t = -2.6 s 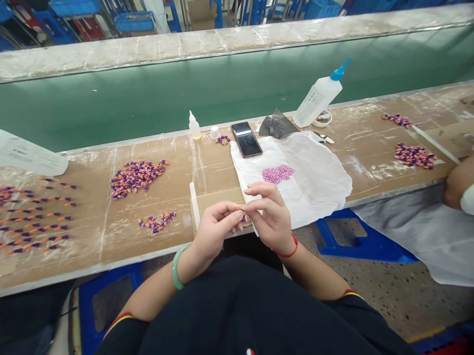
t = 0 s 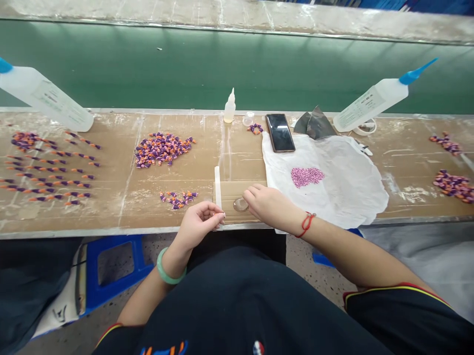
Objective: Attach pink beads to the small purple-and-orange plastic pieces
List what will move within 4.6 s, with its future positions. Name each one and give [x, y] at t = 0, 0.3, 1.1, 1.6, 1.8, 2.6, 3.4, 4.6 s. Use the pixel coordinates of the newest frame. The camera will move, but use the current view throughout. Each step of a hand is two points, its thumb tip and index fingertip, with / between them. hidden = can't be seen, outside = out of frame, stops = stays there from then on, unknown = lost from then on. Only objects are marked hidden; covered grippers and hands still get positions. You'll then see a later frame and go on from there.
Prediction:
small purple-and-orange plastic piece: [222, 216] [223, 216] [239, 218] [242, 219] [242, 219] [243, 217] [248, 227] [164, 207]
left hand: [229, 216]/[222, 217] [229, 217]/[222, 217] [241, 223]/[236, 219] [244, 225]/[238, 221] [245, 226]/[239, 221] [244, 222]/[239, 222] [247, 229]/[248, 229] [166, 207]/[163, 208]
right hand: [252, 202]/[250, 206] [253, 202]/[251, 207] [248, 214]/[256, 223] [249, 221]/[253, 225] [249, 219]/[255, 226] [251, 217]/[252, 226] [262, 223]/[260, 238] [271, 204]/[267, 209]

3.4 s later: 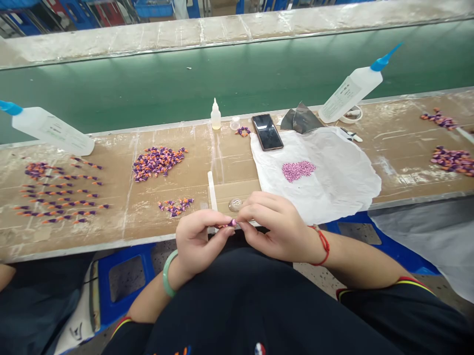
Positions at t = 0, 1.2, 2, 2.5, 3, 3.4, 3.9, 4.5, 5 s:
small purple-and-orange plastic piece: [232, 224] [163, 216] hidden hidden hidden hidden hidden hidden hidden
small purple-and-orange plastic piece: hidden hidden hidden [148, 172] [189, 192] [232, 213] [234, 216] hidden hidden
left hand: [233, 226]/[233, 225] [164, 216]/[162, 217] [156, 176]/[155, 177] [153, 176]/[150, 176] [217, 202]/[207, 202] [235, 213]/[227, 216] [238, 219]/[232, 219] [249, 213]/[244, 212] [252, 217]/[250, 213]
right hand: [243, 218]/[242, 232] [259, 201]/[257, 206] [272, 198]/[268, 202] [298, 187]/[292, 189] [298, 182]/[294, 183] [301, 185]/[298, 185] [294, 185]/[295, 186] [297, 183]/[297, 187] [293, 185]/[295, 187]

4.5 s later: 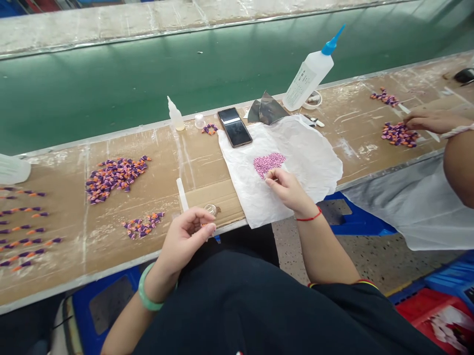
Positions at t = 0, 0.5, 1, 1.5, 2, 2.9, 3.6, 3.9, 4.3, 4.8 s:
small purple-and-orange plastic piece: hidden hidden hidden hidden [241, 221] [230, 227] [208, 228] [197, 230] [190, 235] [188, 234]
left hand: [216, 225]/[212, 224] [221, 228]/[218, 223] [229, 228]/[227, 221] [252, 222]/[252, 197] [246, 215]/[244, 210] [237, 222]/[229, 230] [214, 230]/[208, 229] [199, 234]/[199, 236] [192, 237]/[191, 239] [191, 237]/[189, 239]
right hand: [267, 179]/[268, 183] [265, 180]/[267, 182] [265, 180]/[267, 186] [249, 197]/[252, 205] [244, 202]/[244, 207] [239, 217]/[242, 224] [228, 221]/[231, 229] [218, 216]/[221, 221] [219, 208]/[221, 213] [218, 208]/[221, 212]

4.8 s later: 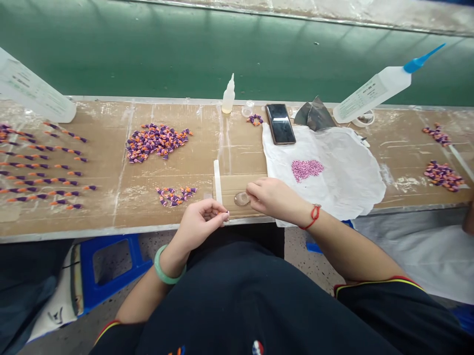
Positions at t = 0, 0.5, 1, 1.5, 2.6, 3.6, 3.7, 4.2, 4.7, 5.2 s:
small purple-and-orange plastic piece: [227, 213] [243, 212] [248, 216] [249, 216] [227, 204] hidden hidden hidden hidden hidden
small purple-and-orange plastic piece: hidden hidden hidden hidden hidden hidden [180, 162] [226, 180] [249, 201] [283, 215]
left hand: [231, 216]/[227, 217] [246, 217]/[241, 214] [253, 221]/[243, 219] [254, 221]/[246, 220] [230, 209]/[223, 207] [178, 159]/[172, 157] [186, 161]/[177, 160] [228, 184]/[219, 175] [256, 204]/[241, 201] [299, 214]/[290, 199]
right hand: [253, 197]/[255, 201] [250, 207]/[259, 214] [252, 216]/[262, 222] [255, 217]/[262, 226] [293, 187]/[285, 191] [347, 180]/[338, 183] [346, 181]/[337, 182] [304, 179]/[303, 183] [308, 179]/[307, 182] [289, 196]/[290, 202]

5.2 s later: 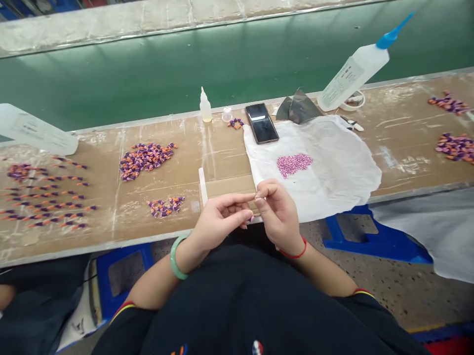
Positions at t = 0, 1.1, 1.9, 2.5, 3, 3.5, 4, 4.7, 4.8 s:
small purple-and-orange plastic piece: [250, 217] [246, 212] [243, 213] [241, 213] [230, 209] [210, 217] [208, 217] [211, 224] [212, 224]
left hand: [261, 215]/[260, 200] [255, 205]/[248, 206] [250, 206]/[245, 210] [242, 208]/[241, 210] [232, 213]/[231, 210] [215, 219]/[210, 219] [213, 219]/[209, 219] [212, 229]/[208, 227] [212, 230]/[208, 227]
right hand: [257, 198]/[258, 203] [250, 197]/[251, 202] [255, 204]/[252, 208] [248, 208]/[248, 215] [247, 205]/[249, 213] [238, 203]/[240, 207] [236, 203]/[238, 207] [216, 226]/[223, 228] [217, 227]/[223, 229]

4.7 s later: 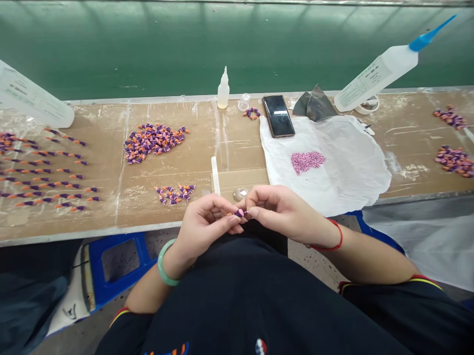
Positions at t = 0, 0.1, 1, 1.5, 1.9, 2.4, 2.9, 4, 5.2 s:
small purple-and-orange plastic piece: [240, 213] [240, 213] [241, 212] [224, 204] hidden hidden hidden hidden hidden
small purple-and-orange plastic piece: hidden hidden hidden hidden hidden hidden [166, 155] [230, 192] [251, 201]
left hand: [245, 218]/[235, 216] [246, 219]/[235, 216] [248, 219]/[236, 218] [226, 207]/[221, 209] [166, 168]/[166, 168] [157, 151]/[159, 152] [167, 153]/[164, 152] [233, 191]/[224, 196] [252, 200]/[252, 204]
right hand: [245, 215]/[252, 218] [246, 217]/[251, 219] [249, 216]/[253, 224] [273, 192]/[269, 195] [295, 182]/[290, 187] [302, 183]/[295, 186] [300, 183]/[294, 187] [311, 179]/[309, 180] [301, 179]/[303, 186]

